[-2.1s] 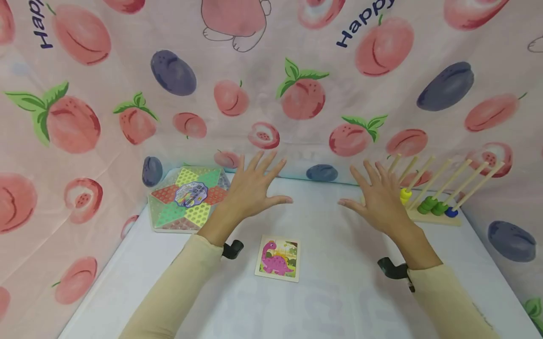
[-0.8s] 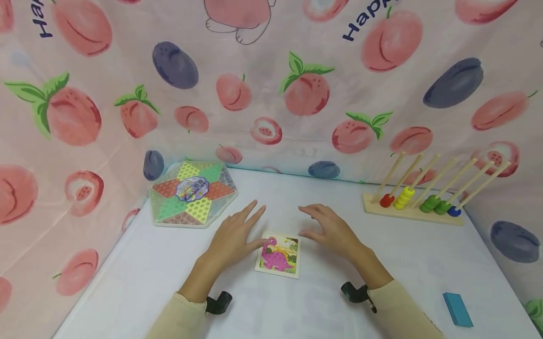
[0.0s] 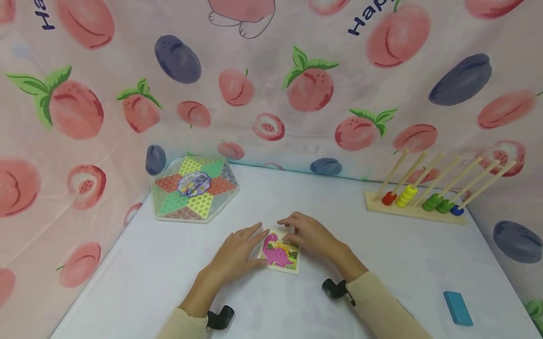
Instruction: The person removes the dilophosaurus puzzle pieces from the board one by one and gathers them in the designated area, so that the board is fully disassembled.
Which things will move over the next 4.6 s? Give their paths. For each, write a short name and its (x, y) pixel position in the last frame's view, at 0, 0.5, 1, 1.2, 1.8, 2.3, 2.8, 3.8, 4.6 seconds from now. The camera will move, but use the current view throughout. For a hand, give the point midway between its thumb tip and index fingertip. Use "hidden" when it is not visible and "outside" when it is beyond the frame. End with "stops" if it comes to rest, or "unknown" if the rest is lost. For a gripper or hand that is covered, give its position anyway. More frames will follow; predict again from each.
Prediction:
puzzle piece with pink dinosaur head: (271, 238) (271, 238) (271, 238) (271, 238) (271, 238) (271, 238) (271, 238) (272, 235) (279, 222)
right hand: (281, 232) (274, 233) (273, 234) (273, 234) (272, 233) (272, 234) (272, 235) (272, 235) (276, 217)

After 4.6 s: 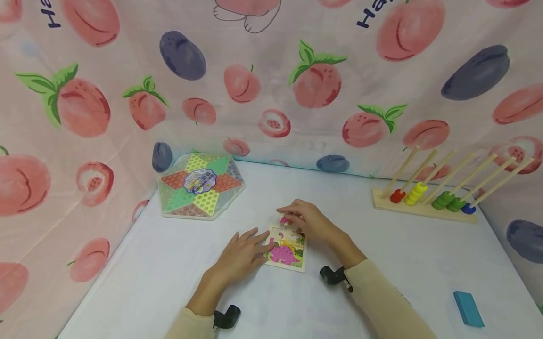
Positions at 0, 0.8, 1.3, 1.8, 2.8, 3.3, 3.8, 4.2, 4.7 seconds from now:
puzzle piece with pink dinosaur head: (285, 220) (316, 200) (319, 209) (321, 217) stops
right hand: (282, 215) (314, 194) (320, 205) (321, 215) stops

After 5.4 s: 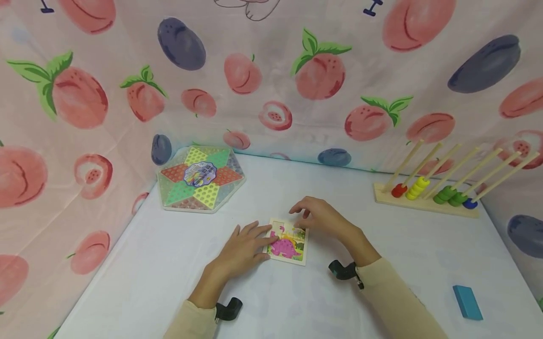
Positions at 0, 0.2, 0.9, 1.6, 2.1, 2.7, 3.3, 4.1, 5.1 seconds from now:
cream puzzle piece with pink tab: (288, 230) (288, 230) (288, 230) (288, 229) (288, 228) (289, 227) (294, 221) (337, 195) (343, 211)
right hand: (293, 219) (288, 226) (283, 232) (284, 231) (285, 231) (285, 231) (292, 218) (338, 193) (347, 210)

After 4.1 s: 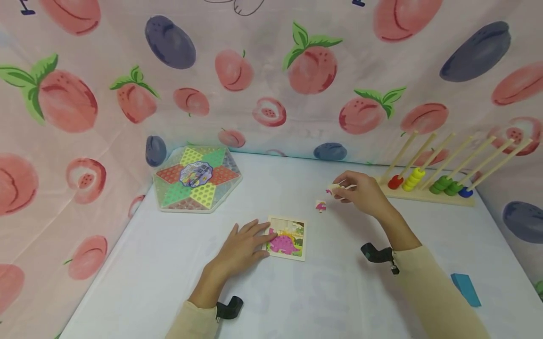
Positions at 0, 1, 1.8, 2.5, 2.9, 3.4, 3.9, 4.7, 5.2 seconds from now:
cream puzzle piece with pink tab: (333, 190) (340, 205) stops
right hand: (334, 188) (344, 205) (345, 206) (345, 207) (345, 203) (334, 201) (305, 226) (296, 234) (296, 234)

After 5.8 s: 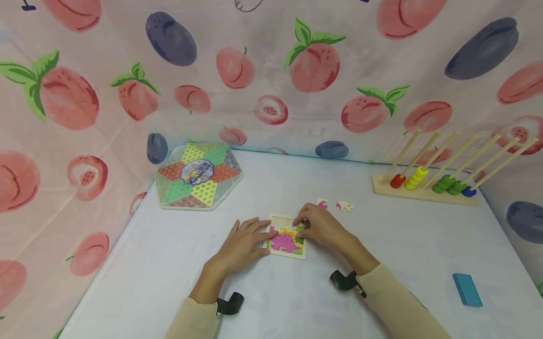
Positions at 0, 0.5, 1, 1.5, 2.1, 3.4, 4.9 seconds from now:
puzzle piece with dark green foliage: (301, 225) (309, 214) (349, 194) (370, 196) (368, 208) stops
right hand: (296, 231) (307, 217) (350, 194) (370, 195) (371, 206) (369, 207) (288, 228)

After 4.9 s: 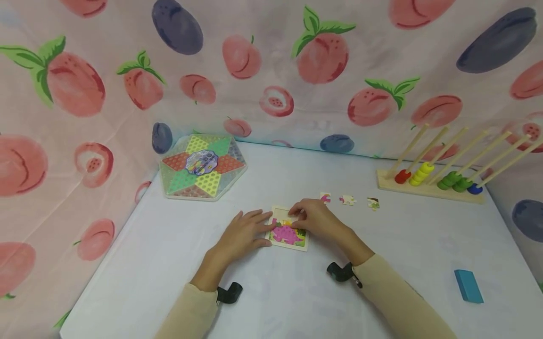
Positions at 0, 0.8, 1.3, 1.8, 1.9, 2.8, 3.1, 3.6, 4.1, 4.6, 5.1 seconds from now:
puzzle piece with pink dinosaur neck: (277, 223) (278, 223) (280, 221) (281, 216) (283, 214) (348, 215) (348, 219) (329, 215) (323, 215) (322, 215) hidden
left hand: (275, 235) (272, 240) (272, 239) (274, 240) (274, 240) (286, 246) (289, 249) stops
right hand: (291, 221) (283, 224) (284, 223) (288, 218) (291, 216) (351, 216) (352, 220) (334, 215) (327, 214) (328, 214) (310, 214)

